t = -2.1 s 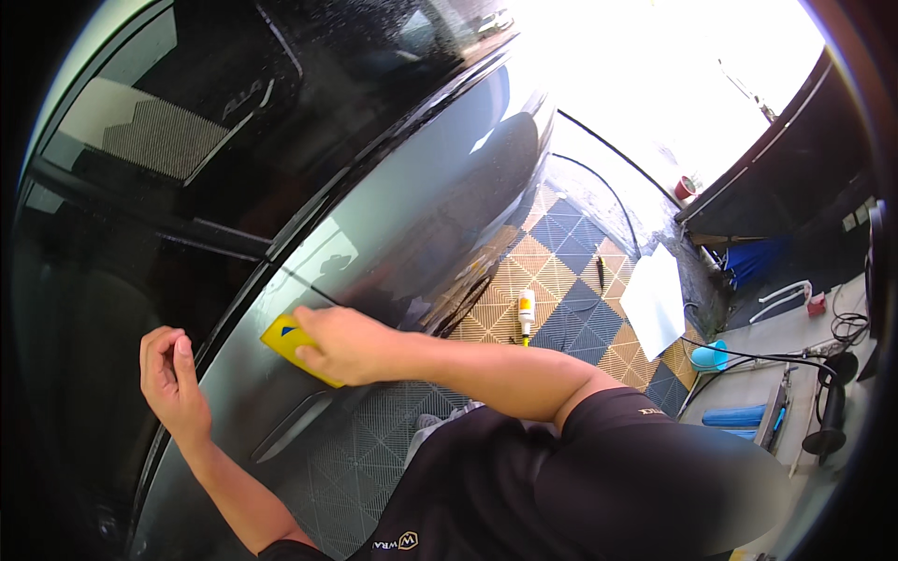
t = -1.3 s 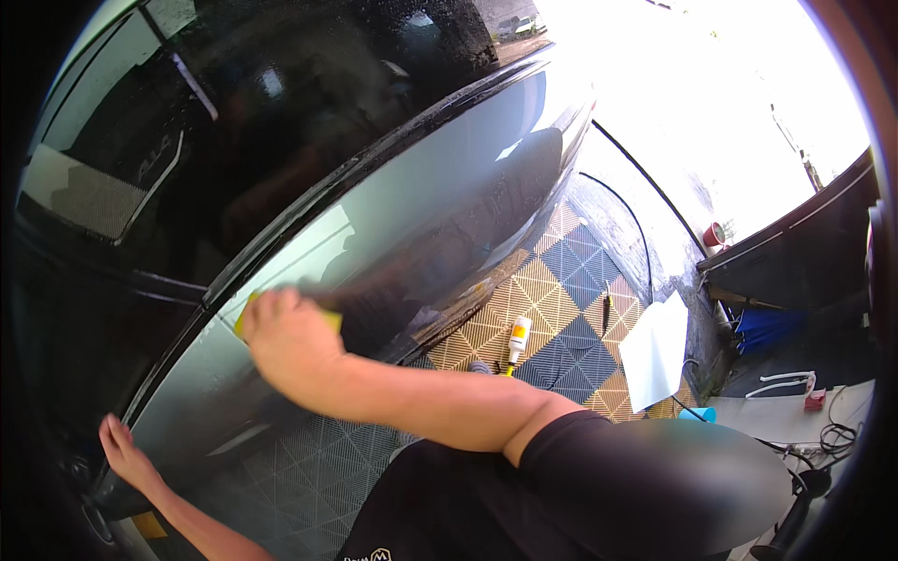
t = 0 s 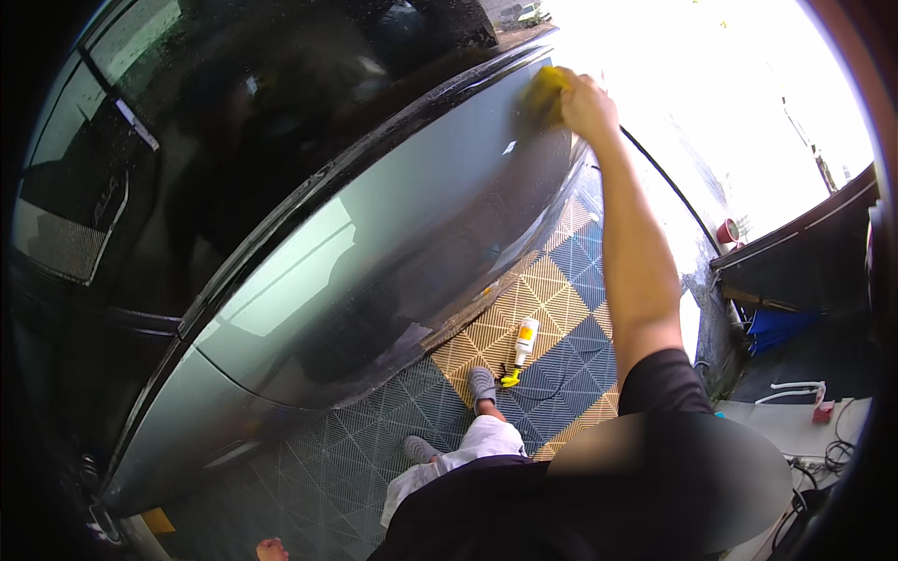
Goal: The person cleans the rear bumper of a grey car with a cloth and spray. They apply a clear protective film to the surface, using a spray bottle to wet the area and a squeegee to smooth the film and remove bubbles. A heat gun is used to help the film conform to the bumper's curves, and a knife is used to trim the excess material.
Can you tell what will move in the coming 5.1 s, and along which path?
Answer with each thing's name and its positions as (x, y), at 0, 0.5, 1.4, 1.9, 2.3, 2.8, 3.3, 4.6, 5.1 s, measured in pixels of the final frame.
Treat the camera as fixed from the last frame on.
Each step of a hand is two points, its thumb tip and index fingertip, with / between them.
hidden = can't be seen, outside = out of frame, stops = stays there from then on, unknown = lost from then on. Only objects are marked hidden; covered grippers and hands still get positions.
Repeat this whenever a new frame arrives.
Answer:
yellow squeegee: (553, 84) (539, 130) (579, 93) (584, 93) (389, 266) (288, 397) (308, 406) (382, 372) (344, 390)
clear protective film: (400, 252) (400, 252) (400, 252) (400, 252) (400, 252) (400, 252) (400, 252) (381, 337) (377, 343)
left hand: (277, 529)/(278, 533) (336, 509)/(336, 511) (353, 516)/(353, 516) (366, 487)/(365, 487) (324, 494)/(327, 493) (316, 511)/(317, 510) (324, 471)/(324, 467) (357, 388)/(359, 388) (359, 389)/(362, 386)
right hand: (567, 96)/(559, 71) (483, 166)/(485, 135) (573, 115)/(576, 89) (576, 119)/(575, 94) (412, 319)/(396, 290) (311, 430)/(292, 410) (341, 419)/(322, 401) (399, 382)/(390, 366) (351, 408)/(342, 398)

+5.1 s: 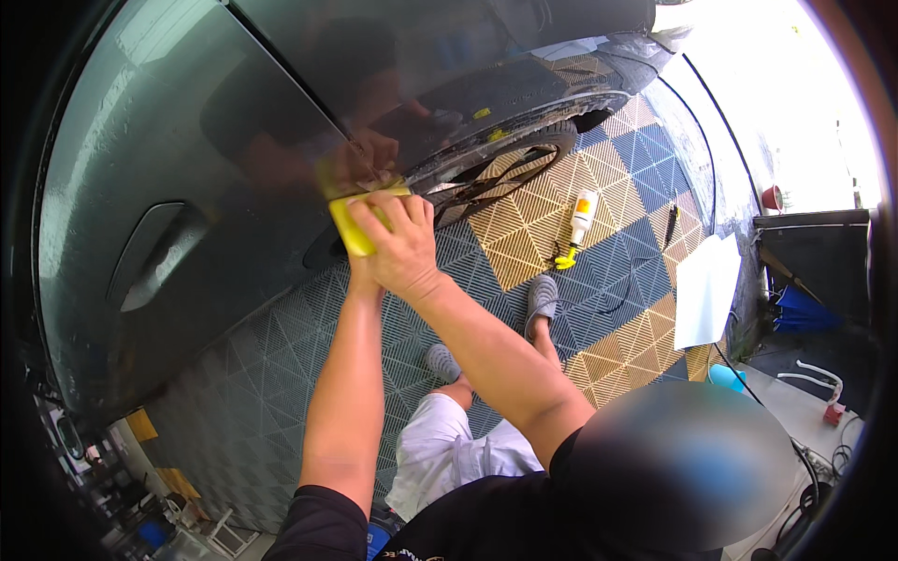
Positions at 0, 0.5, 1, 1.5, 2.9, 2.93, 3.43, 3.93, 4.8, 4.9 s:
yellow squeegee: (361, 219) (530, 107) (471, 93) (455, 95) (434, 155) (446, 142) (510, 504) (451, 484) stops
clear protective film: (428, 140) (466, 155) (457, 159) (455, 146) (456, 151) (460, 147) (391, 155) (404, 117) (563, 48) (563, 48)
left hand: (386, 210)/(390, 209) (406, 199)/(389, 191) (404, 202)/(401, 195) (415, 211)/(416, 206) (403, 197)/(402, 194) (406, 198)/(404, 194) (340, 188)/(343, 183) (340, 174)/(339, 173) (249, 316)/(257, 293) (258, 268)/(276, 272)
right hand: (378, 216)/(368, 188) (529, 111)/(524, 77) (456, 120)/(453, 104) (443, 128)/(439, 120) (438, 175)/(424, 167) (449, 167)/(432, 156) (654, 551)/(655, 535) (719, 410)/(729, 395) (666, 235)/(666, 245) (663, 230)/(664, 240)

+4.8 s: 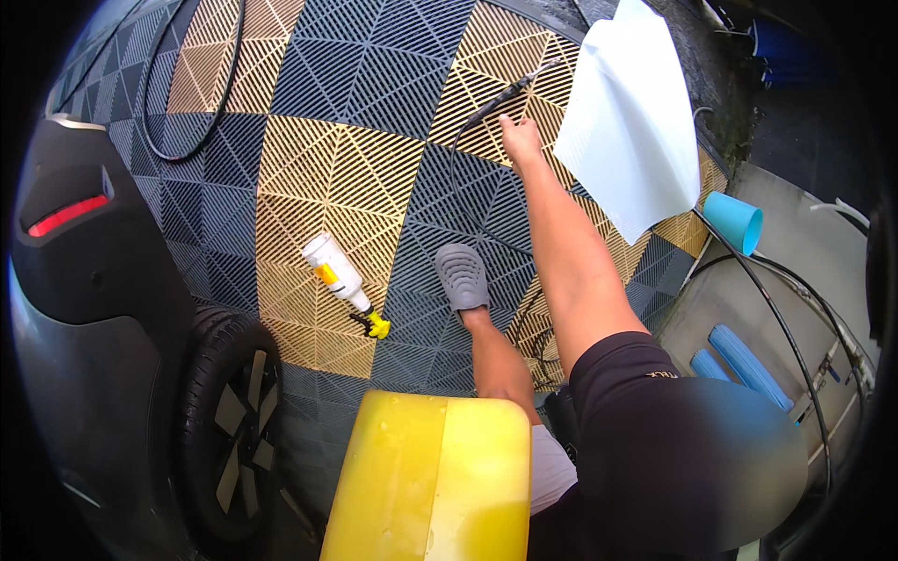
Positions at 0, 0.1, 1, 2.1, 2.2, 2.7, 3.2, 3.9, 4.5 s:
black corded heat gun with metal nozzle: (501, 100) (511, 97) outside (286, 505) (283, 505) (278, 500) (281, 485) (282, 474) (292, 455)
clear protective film: (91, 400) (91, 400) (211, 493) (220, 466) (215, 472) (222, 503) (225, 525) (228, 543) (232, 540)
left hand: outside outside (250, 548)/(253, 547) outside outside outside outside outside outside/(255, 559)
right hand: (505, 119)/(521, 124) (500, 98)/(517, 106) outside (295, 532)/(278, 523) (292, 533)/(276, 526) (287, 535)/(270, 535) (283, 533)/(270, 528) (281, 532)/(266, 529) (290, 520)/(273, 517)

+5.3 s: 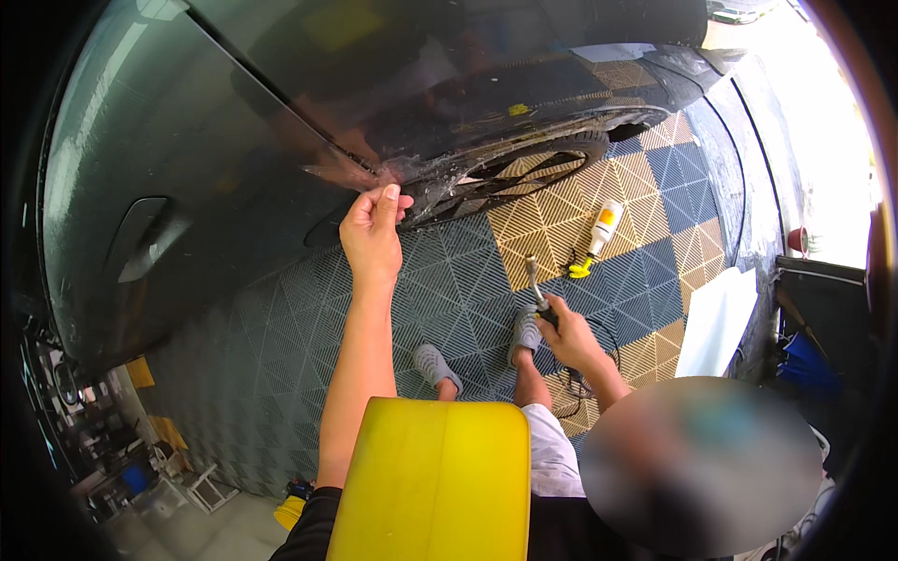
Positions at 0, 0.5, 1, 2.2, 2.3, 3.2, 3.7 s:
yellow squeegee: (435, 480) (435, 480) (436, 495) (437, 189) (440, 186) (399, 146) (619, 73)
black corded heat gun with metal nozzle: (546, 311) (536, 313) (495, 305) stops
clear protective film: (435, 154) (445, 147) (463, 157) (419, 138) outside stops
left hand: (391, 187)/(398, 189) (396, 175)/(401, 180) (391, 186)/(396, 187) (395, 205)/(396, 197) (391, 213)/(391, 201) (373, 377)/(370, 367) (395, 398)/(388, 386)
right hand: (533, 329)/(538, 303) (527, 331)/(534, 312) (532, 481)/(513, 473) (445, 208)/(421, 185) (450, 206)/(426, 182) (410, 161)/(413, 120) (601, 99)/(627, 67)

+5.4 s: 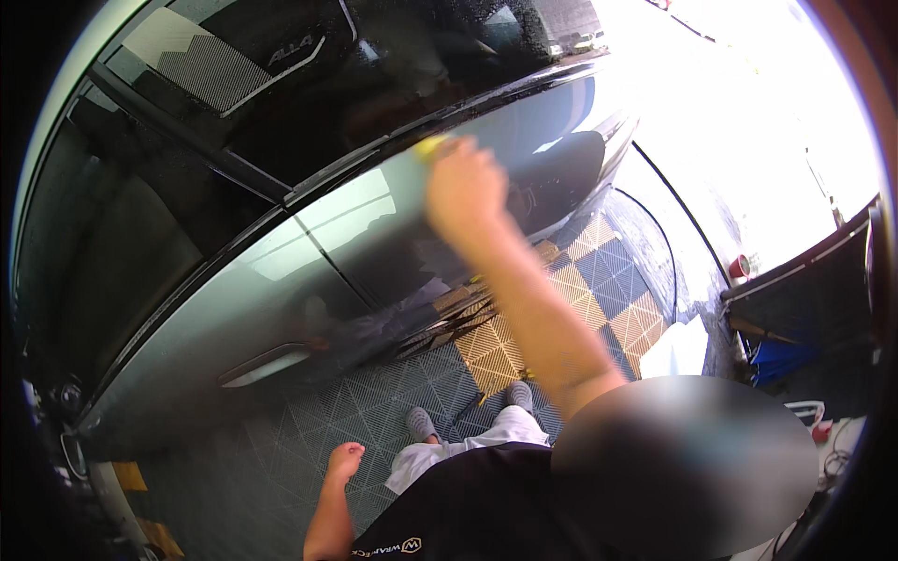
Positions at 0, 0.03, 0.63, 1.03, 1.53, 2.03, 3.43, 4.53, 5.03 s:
yellow squeegee: (431, 149) (363, 189) (496, 162) (534, 167) (519, 214) (483, 264) (558, 256) (540, 206) (517, 214)
left hand: (367, 444)/(363, 444) (368, 439)/(366, 440) (371, 477)/(370, 474) (321, 477)/(323, 475) (283, 458)/(282, 454) (285, 425)/(284, 419) (440, 166)/(450, 135) (410, 194)/(420, 151) (422, 203)/(431, 160)
right hand: (461, 160)/(472, 144) (404, 188)/(413, 168) (499, 188)/(503, 156) (533, 188)/(540, 162) (491, 240)/(498, 220) (500, 275)/(504, 251) (542, 265)/(545, 258) (546, 234)/(555, 214) (529, 221)/(535, 197)

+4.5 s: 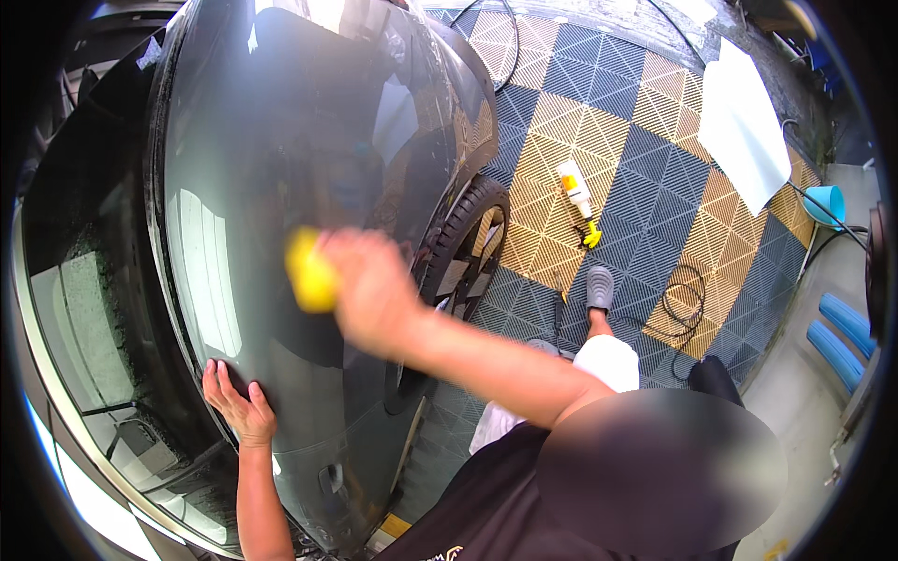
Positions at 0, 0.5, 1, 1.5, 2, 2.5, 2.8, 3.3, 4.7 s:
yellow squeegee: (312, 269) (287, 341) (245, 333) (222, 309) (240, 245) (246, 241) (215, 38) (203, 49) (408, 10)
left hand: (250, 383)/(218, 361) (261, 379)/(227, 358) (257, 382)/(231, 363) (247, 383)/(230, 366) (253, 386)/(231, 369) (251, 382)/(234, 367) (231, 390)/(224, 369) (212, 418)/(211, 388) (227, 291)/(193, 279)
right hand: (357, 271)/(340, 240) (313, 311)/(285, 294) (257, 313)/(230, 296) (234, 289)/(210, 275) (256, 201)/(226, 186) (264, 195)/(226, 192) (246, 64)/(229, 57) (231, 74)/(218, 56) (412, 44)/(399, 23)

